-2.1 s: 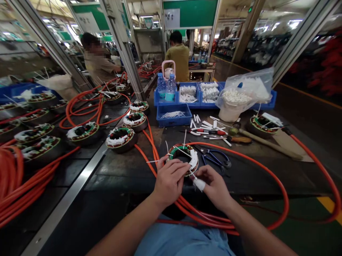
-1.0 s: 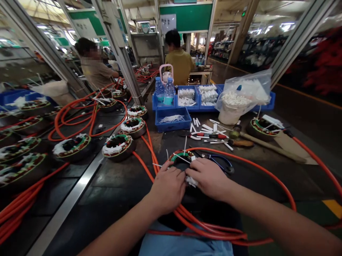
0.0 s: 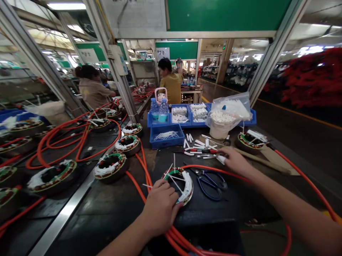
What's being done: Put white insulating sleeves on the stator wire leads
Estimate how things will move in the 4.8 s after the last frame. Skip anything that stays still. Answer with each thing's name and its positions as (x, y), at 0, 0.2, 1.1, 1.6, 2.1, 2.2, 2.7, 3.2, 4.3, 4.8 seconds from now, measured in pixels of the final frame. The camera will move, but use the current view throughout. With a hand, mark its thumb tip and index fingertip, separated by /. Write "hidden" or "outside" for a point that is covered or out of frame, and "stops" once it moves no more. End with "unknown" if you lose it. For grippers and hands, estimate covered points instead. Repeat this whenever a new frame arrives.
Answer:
stator with tied white sleeves and orange cable: (177, 186) (180, 186) (180, 184) (180, 185) (183, 185) stops
white-handled pliers: (204, 151) (204, 151) (197, 149) (193, 148) (217, 212) (218, 212) (215, 206) (208, 208) (206, 219) (223, 253)
left hand: (181, 202)/(177, 205) (188, 198)/(186, 202) (190, 197)/(187, 202) (194, 196)/(189, 199) (200, 193)/(194, 195) (200, 194)/(194, 195) (199, 194)/(194, 195) (200, 199)/(193, 194) (201, 202)/(194, 197) (191, 208)/(185, 198)
right hand: (220, 158)/(216, 154) (242, 156)/(237, 150) (190, 154)/(187, 151) (192, 150)/(189, 144) (218, 216)/(211, 210) (220, 215)/(212, 210) (220, 208)/(213, 207) (205, 202)/(200, 202) (203, 213)/(200, 209) (214, 234)/(213, 233)

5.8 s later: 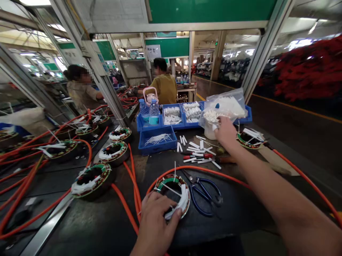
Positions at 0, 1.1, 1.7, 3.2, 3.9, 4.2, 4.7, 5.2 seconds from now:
stator with tied white sleeves and orange cable: (172, 197) (172, 200) (173, 197) (174, 197) (172, 194) (169, 198) (169, 196) (161, 201)
white cable tie: hidden (214, 166) (202, 235) (182, 225) (180, 225) (178, 228) (179, 232) (163, 197)
left hand: (179, 209)/(178, 210) (178, 217)/(182, 204) (181, 216)/(183, 207) (181, 216)/(186, 209) (179, 218)/(186, 206) (179, 217)/(181, 218) (178, 213)/(181, 216) (159, 222)/(164, 210)
right hand: (217, 129)/(216, 121) (224, 167)/(224, 164) outside (192, 225)/(195, 218) (189, 220)/(192, 219) (174, 201)/(181, 200) (174, 199)/(179, 200) (200, 164)/(196, 162)

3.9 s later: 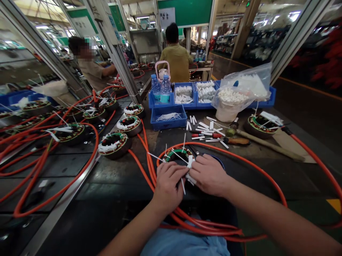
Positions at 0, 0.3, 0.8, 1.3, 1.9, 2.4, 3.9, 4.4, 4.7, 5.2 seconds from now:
stator with tied white sleeves and orange cable: (179, 161) (176, 163) (176, 163) (169, 166) (170, 166) stops
blue-handled cutters: (207, 163) (207, 163) (207, 163) (207, 163) (207, 163) (200, 163) (206, 168) (180, 160) (180, 160) (186, 162)
white cable tie: (184, 183) (182, 184) (183, 188) (171, 162) (170, 160) (171, 161) (166, 165) stops
left hand: (184, 178)/(190, 170) (184, 177)/(185, 179) (183, 174)/(185, 177) (167, 179)/(172, 172) (166, 179)/(170, 170) (165, 179)/(170, 169) (160, 142)/(162, 142) (157, 144)/(161, 146) (145, 146)/(153, 149) (135, 144)/(142, 149)
right hand: (192, 181)/(195, 181) (181, 165)/(187, 166) (180, 165)/(184, 166) (208, 140)/(203, 138) (217, 132)/(214, 132) (215, 173)/(202, 156) (211, 165)/(203, 158) (187, 153)/(184, 151) (193, 155)/(186, 151) (200, 157)/(194, 154)

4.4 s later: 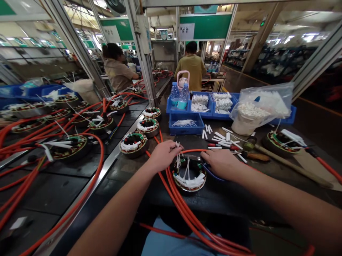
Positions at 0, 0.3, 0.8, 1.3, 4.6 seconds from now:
stator with tied white sleeves and orange cable: (190, 174) (190, 174) (190, 174) (191, 173) (201, 193)
blue-handled cutters: (208, 167) (209, 167) (217, 169) (222, 192) (232, 181)
white cable tie: (188, 171) (188, 171) (188, 171) (183, 177) hidden
left hand: (182, 148)/(184, 151) (172, 149)/(176, 152) (163, 146)/(167, 151) (194, 170)/(188, 178) (149, 170)/(184, 195)
right hand: (208, 161)/(204, 158) (213, 164)/(206, 158) (222, 166)/(214, 162) (220, 183)/(215, 181) unknown

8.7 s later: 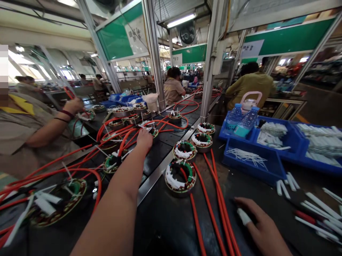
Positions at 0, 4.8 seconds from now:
stator with loose white sleeves and orange cable: (149, 132) (269, 230)
stator with white sleeves and orange cable: (174, 118) (160, 140)
left hand: (157, 136)/(155, 132) (166, 148)/(174, 140)

